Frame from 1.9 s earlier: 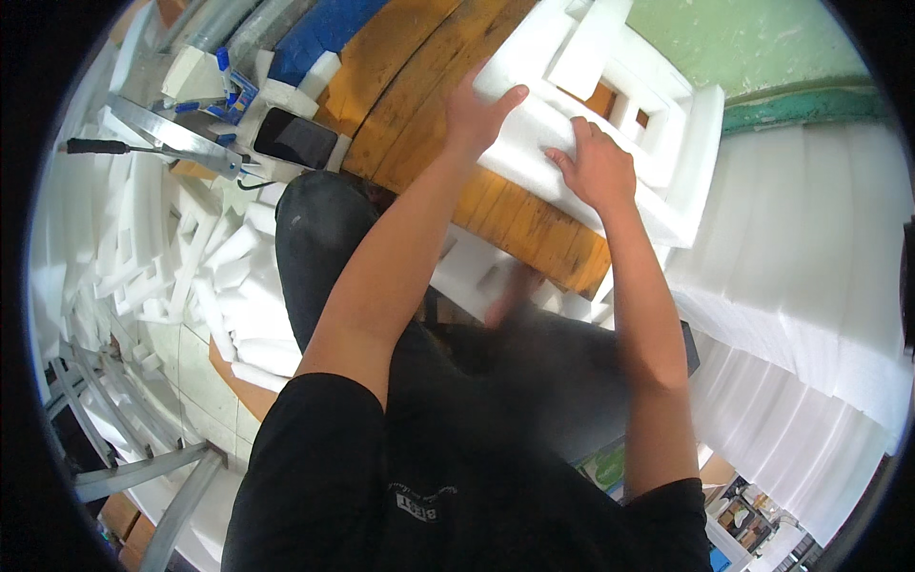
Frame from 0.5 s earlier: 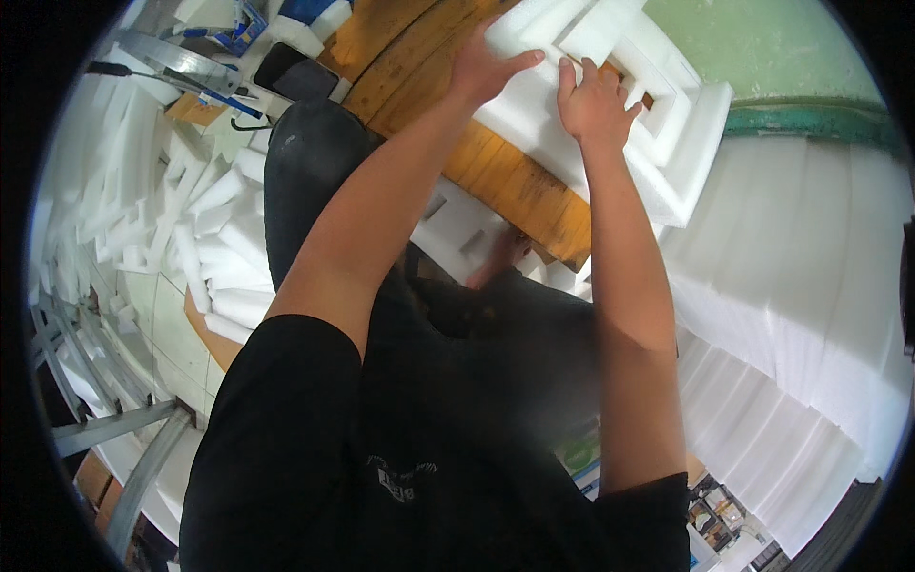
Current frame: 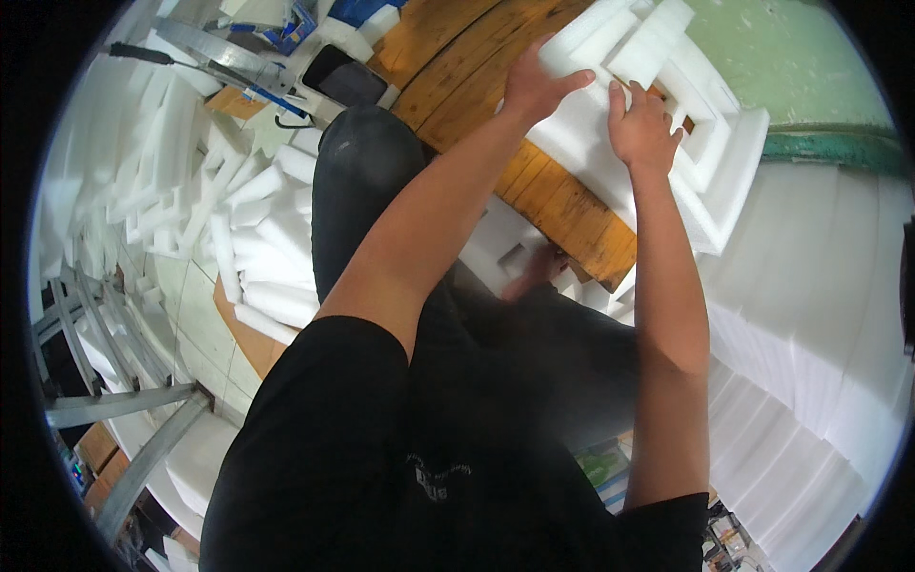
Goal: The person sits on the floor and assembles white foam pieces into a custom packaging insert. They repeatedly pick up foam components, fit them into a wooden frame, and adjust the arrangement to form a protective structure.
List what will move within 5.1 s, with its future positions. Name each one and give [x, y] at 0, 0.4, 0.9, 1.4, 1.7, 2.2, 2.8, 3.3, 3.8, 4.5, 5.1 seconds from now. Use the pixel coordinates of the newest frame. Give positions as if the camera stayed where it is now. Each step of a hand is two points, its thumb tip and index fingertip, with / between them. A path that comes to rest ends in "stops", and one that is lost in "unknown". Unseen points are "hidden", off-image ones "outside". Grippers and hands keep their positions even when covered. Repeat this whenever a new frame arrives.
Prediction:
left hand: [596, 80]/[553, 42] [587, 76]/[547, 42] [575, 73]/[544, 40] [578, 73]/[541, 37] [587, 80]/[547, 42] [567, 70]/[535, 36] [549, 58]/[530, 31] [530, 43]/[518, 29] [518, 50]/[508, 46] [578, 77]/[550, 44] [591, 77]/[558, 44]
right hand: [614, 87]/[635, 84] [609, 90]/[635, 87] [605, 86]/[632, 86] [601, 84]/[630, 85] [576, 121]/[615, 103] [651, 128]/[681, 113] [673, 147]/[718, 149] [739, 226]/[711, 190] [737, 226]/[714, 195] [724, 241]/[712, 228] [706, 214]/[723, 221]

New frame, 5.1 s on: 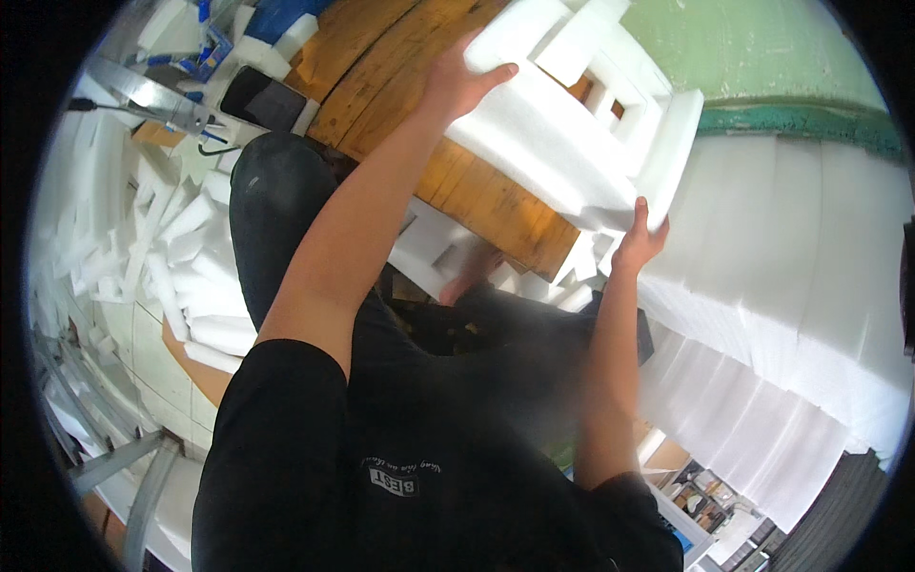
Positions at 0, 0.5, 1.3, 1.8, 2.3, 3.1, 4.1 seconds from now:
white foam frame with cutouts: [579, 109] [574, 115] [575, 102] [572, 104] [585, 111] [610, 116] [536, 74]
long white foam strip: [583, 37] [583, 37] [583, 37] [583, 37] [583, 37] [583, 37] [533, 155]
left hand: [517, 73]/[483, 41] [581, 133]/[593, 94] [459, 35]/[461, 40] [492, 70]/[472, 56] [499, 139]/[476, 108] [381, 85]/[433, 100] [443, 157]/[436, 109]
right hand: [642, 198]/[661, 202] [606, 150]/[621, 134] [660, 208]/[659, 213] [643, 202]/[651, 212] [664, 196]/[693, 207] [598, 254]/[622, 217] [441, 276]/[496, 202]

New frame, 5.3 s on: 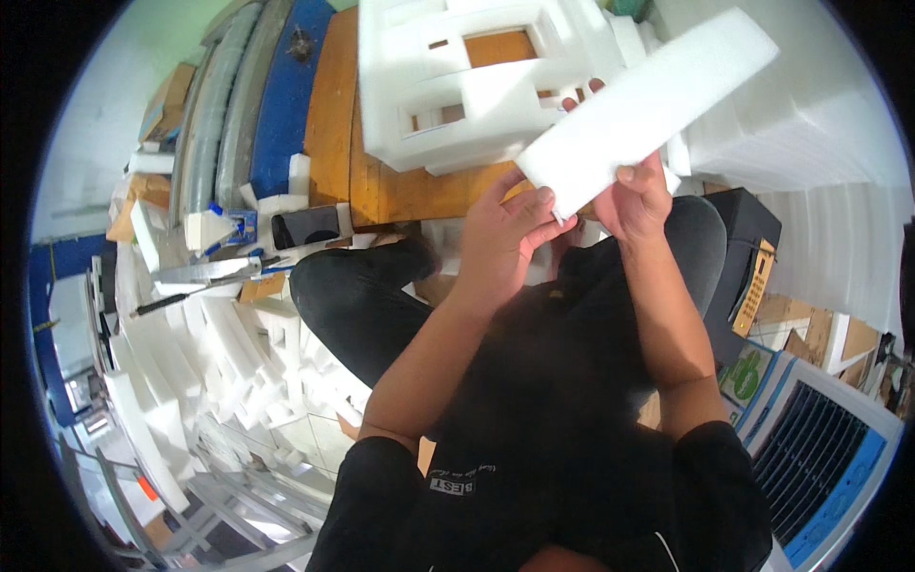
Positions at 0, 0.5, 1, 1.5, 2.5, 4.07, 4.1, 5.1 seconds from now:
long white foam strip: [646, 112] [636, 8] outside [227, 50] outside [292, 62] [291, 62] [233, 49]
left hand: [545, 193]/[540, 164] [460, 93]/[461, 60] [331, 87]/[338, 78] [380, 84]/[376, 76] [309, 75]/[313, 69] [457, 64]/[461, 62] [453, 64]/[457, 61] [448, 93]/[452, 80]
right hand: [624, 165]/[603, 86] [549, 27]/[563, 12] [253, 57]/[268, 41] [203, 102]/[210, 83] [207, 31]/[212, 33] [270, 82]/[239, 80] [269, 84]/[238, 82] [163, 112]/[150, 100]

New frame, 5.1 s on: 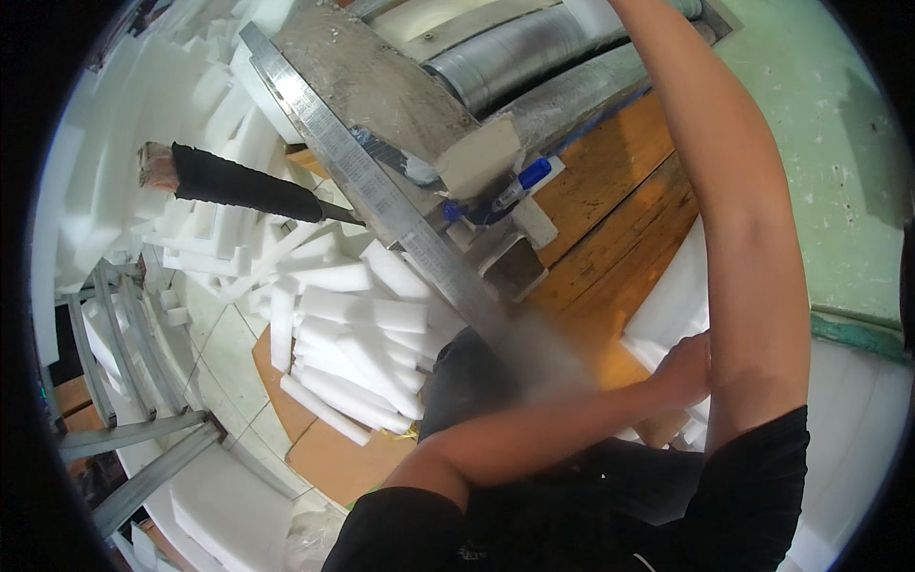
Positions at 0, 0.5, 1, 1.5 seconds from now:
long white foam strip: outside outside [821, 157] outside
left hand: [723, 366]/[726, 348] [745, 263]/[734, 236] [740, 206]/[724, 180] [684, 192]/[656, 177]
right hand: outside outside [798, 179]/[784, 147] [647, 15]/[675, 7]

